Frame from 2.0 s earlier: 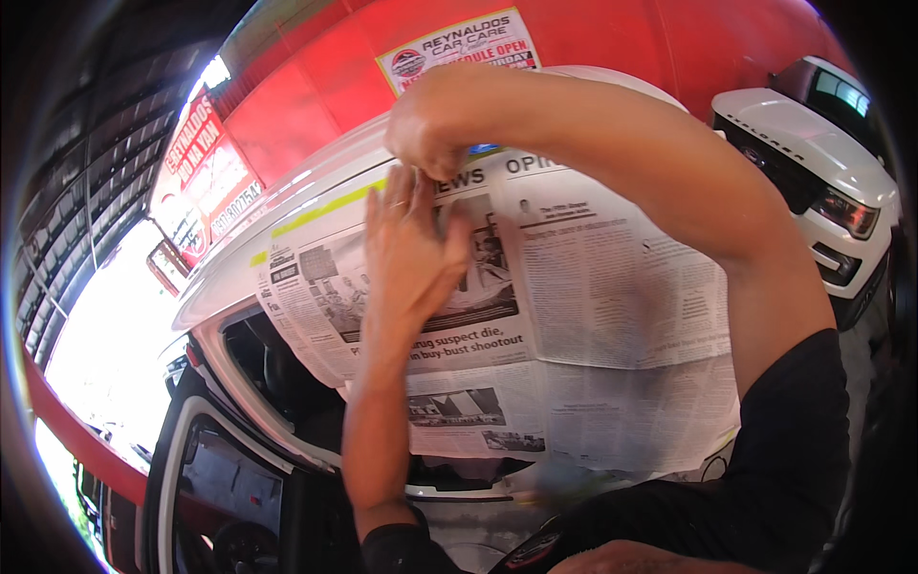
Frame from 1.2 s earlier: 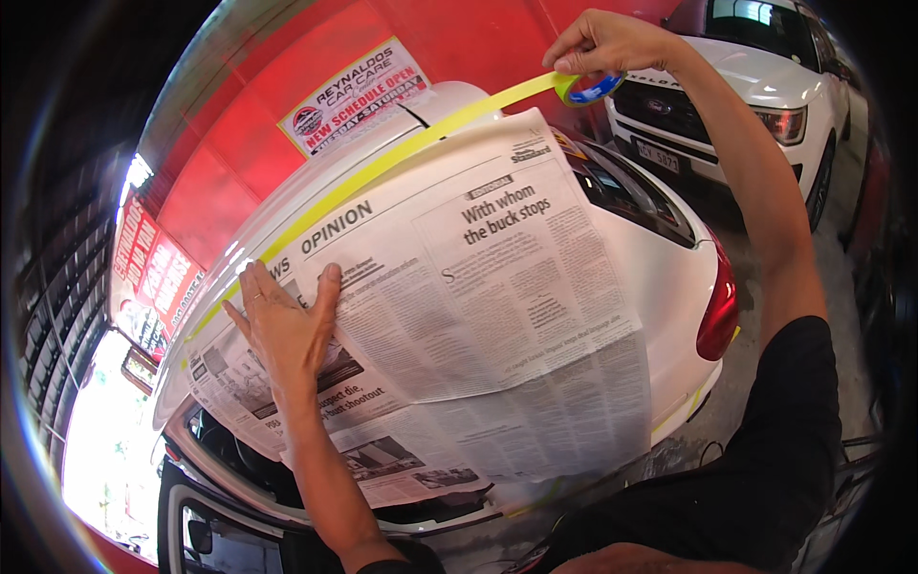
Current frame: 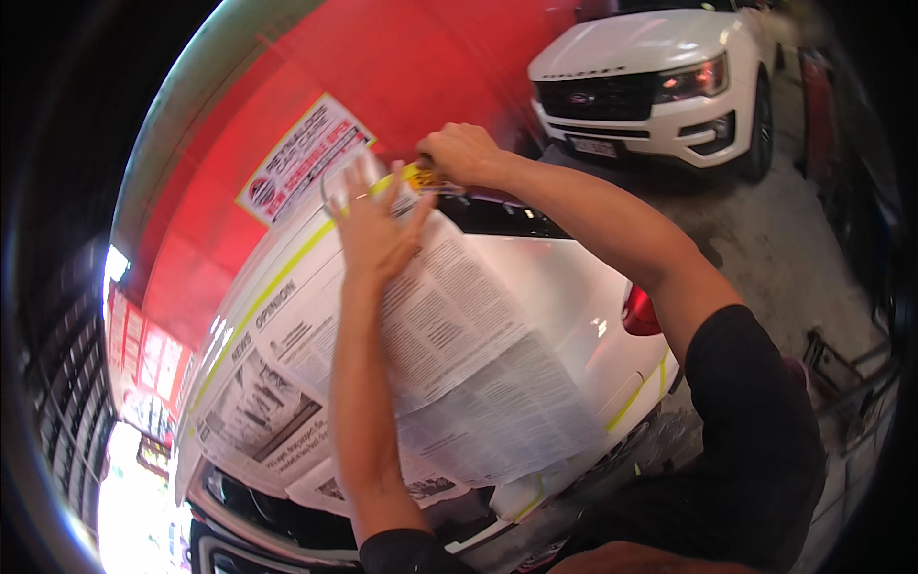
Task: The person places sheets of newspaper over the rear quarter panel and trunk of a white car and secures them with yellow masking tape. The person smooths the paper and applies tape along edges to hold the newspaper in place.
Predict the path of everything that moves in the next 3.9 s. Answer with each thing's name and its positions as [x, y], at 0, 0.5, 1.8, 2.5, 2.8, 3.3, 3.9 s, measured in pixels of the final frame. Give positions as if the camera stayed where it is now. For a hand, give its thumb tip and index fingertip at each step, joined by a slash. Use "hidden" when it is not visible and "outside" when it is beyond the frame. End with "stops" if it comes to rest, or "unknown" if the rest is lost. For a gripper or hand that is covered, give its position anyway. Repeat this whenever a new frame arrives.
yellow masking tape roll: [438, 175] [497, 87] [682, 540] [778, 410] [832, 386] [768, 344] [761, 175]
News/Opinion newspaper sheet: [402, 359] [457, 353] [604, 558] [747, 489] [784, 458] [764, 410] [754, 248]
left hand: [407, 201]/[380, 167] [376, 199]/[377, 194] [661, 572]/[656, 566] [762, 475]/[763, 467] [758, 458]/[773, 421] [729, 385]/[721, 350] [688, 342]/[681, 337]
right hand: [419, 169]/[426, 162] [438, 142]/[442, 134] [698, 547]/[677, 544] [784, 387]/[781, 384] [800, 412]/[810, 379] [756, 400]/[751, 368] [742, 175]/[733, 164]

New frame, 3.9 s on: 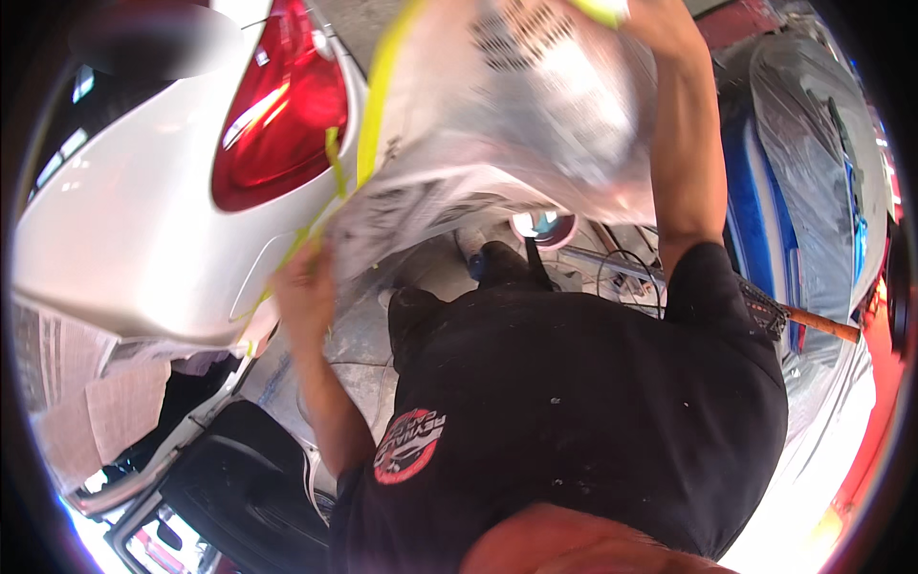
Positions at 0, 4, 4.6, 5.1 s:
News/Opinion newspaper sheet: [495, 129] [435, 170] [439, 167] [450, 161]
left hand: [330, 247]/[324, 232] [372, 217]/[375, 206] [372, 192]/[361, 183] [371, 181]/[358, 172]
right hand: outside [404, 104]/[402, 84] [406, 94]/[406, 73] [413, 99]/[413, 83]

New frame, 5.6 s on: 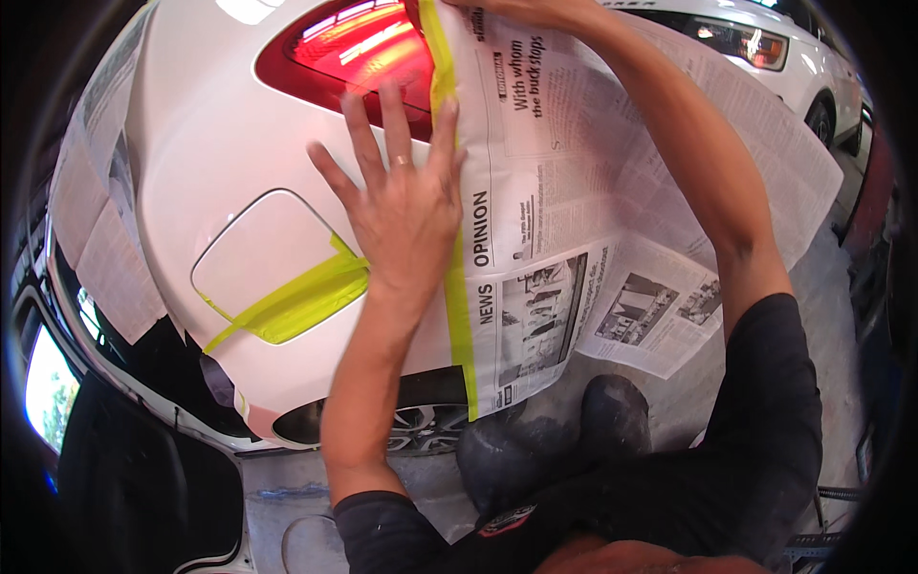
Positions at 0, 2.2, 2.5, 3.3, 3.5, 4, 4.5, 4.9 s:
yellow masking tape roll: hidden [559, 385] [583, 392] outside outside outside [550, 33] [542, 1]
News/Opinion newspaper sheet: [610, 230] [520, 246] [506, 284] [527, 238] [533, 227] [500, 298] [515, 297] [541, 279]
left hand: [456, 152]/[447, 106] [551, 129]/[537, 79] [581, 169]/[588, 127] [478, 387]/[475, 384] [490, 397]/[487, 394] [539, 439]/[532, 435] [534, 475]/[530, 468] [512, 460]/[509, 457]
right hand: outside [573, 351]/[556, 350] [587, 358]/[582, 361] [523, 0]/outside outside [489, 2]/outside [506, 1]/outside [512, 11]/[510, 8]

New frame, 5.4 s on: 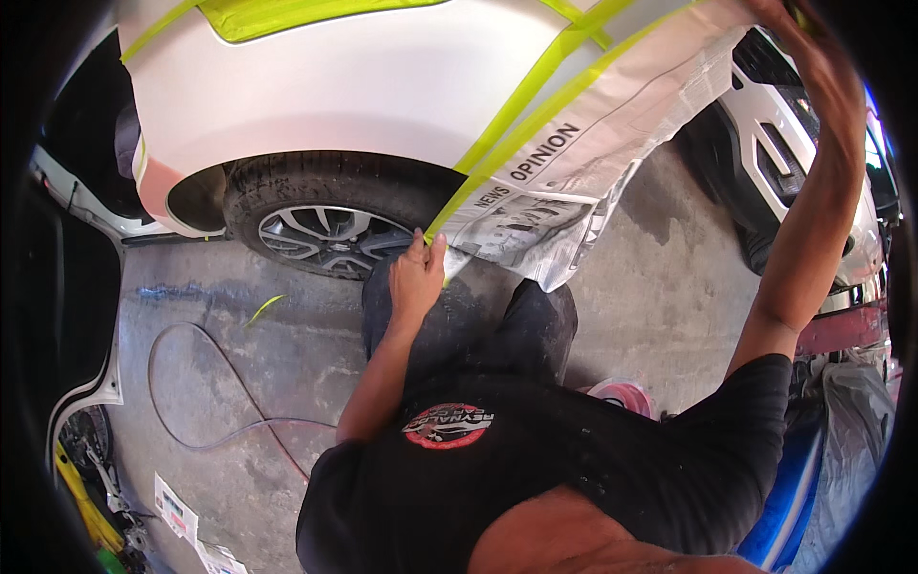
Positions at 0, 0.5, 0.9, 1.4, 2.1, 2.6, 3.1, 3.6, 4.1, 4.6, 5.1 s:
yellow masking tape roll: hidden hidden hidden hidden hidden hidden hidden hidden [705, 246] [615, 224] [602, 235]
News/Opinion newspaper sheet: [581, 165] [611, 167] [609, 159] [625, 151] [626, 149] [616, 154] [632, 151] [636, 153] [580, 121] [595, 178] [586, 163]
left hand: [442, 238]/[421, 234] [473, 229]/[454, 202] [457, 191]/[452, 187] [460, 177]/[455, 177] [444, 179]/[394, 176] [506, 181]/[508, 118] [571, 122]/[566, 41] [628, 66]/outside [518, 227]/[546, 198] [425, 258]/[408, 248] [422, 233]/[411, 241]
right hand: [776, 23]/[769, 13] outside outside outside outside outside outside outside [619, 211]/[660, 185] [535, 219]/[597, 187] [533, 240]/[588, 205]

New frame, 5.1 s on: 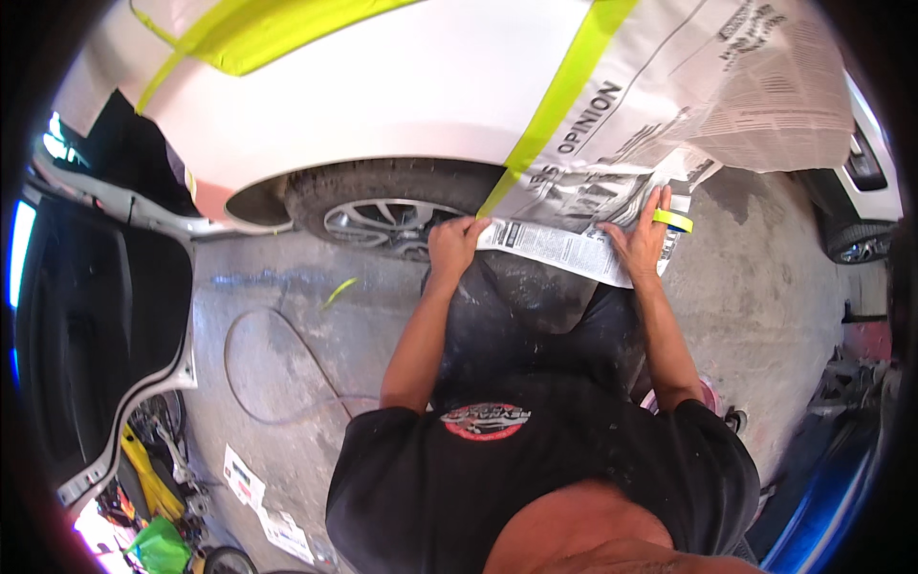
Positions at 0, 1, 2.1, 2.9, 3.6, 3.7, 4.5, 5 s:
yellow masking tape roll: [673, 221] [698, 151] [734, 210] [846, 335] hidden hidden outside outside
News/Opinion newspaper sheet: [653, 143] [624, 86] [664, 66] [664, 66] [664, 66] [664, 66] [647, 66] [652, 57]
left hand: [488, 220]/[478, 228] [554, 253]/[587, 205] [723, 224]/[730, 201] unknown
right hand: [603, 225]/[657, 188] [690, 119]/[690, 113] [701, 227]/[752, 181] [864, 301]/[851, 311] unknown

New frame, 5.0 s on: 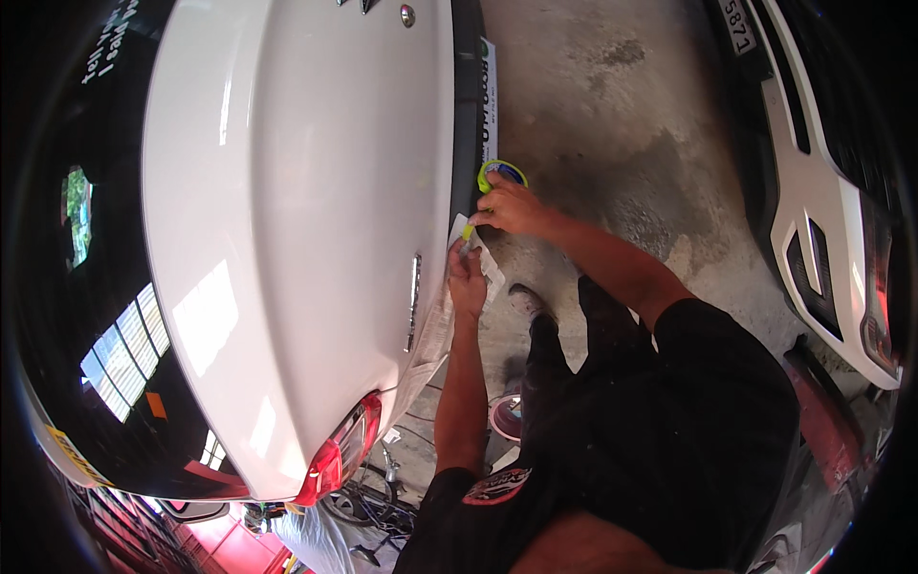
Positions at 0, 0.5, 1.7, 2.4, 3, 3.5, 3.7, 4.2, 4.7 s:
yellow masking tape roll: [502, 179] [506, 172] [534, 383] [468, 468] [143, 541] [109, 468] [107, 473] [99, 438] hidden
News/Opinion newspaper sheet: [445, 316] [449, 321] [430, 340] stops
left hand: [471, 253]/[463, 240] [463, 233]/[478, 257] [557, 415]/[557, 412] [544, 429]/[548, 428] [416, 423]/[416, 417] [387, 440]/[386, 438] [388, 430]/[386, 428] [396, 429]/[399, 431] [312, 440]/[315, 435]
right hand: [475, 227]/[485, 216] [477, 221]/[499, 201] [540, 391]/[524, 385] [477, 478]/[475, 471] [150, 530]/[142, 530] [114, 458]/[99, 449] [105, 452]/[91, 445] [90, 423]/[81, 409] [101, 495]/[101, 485]

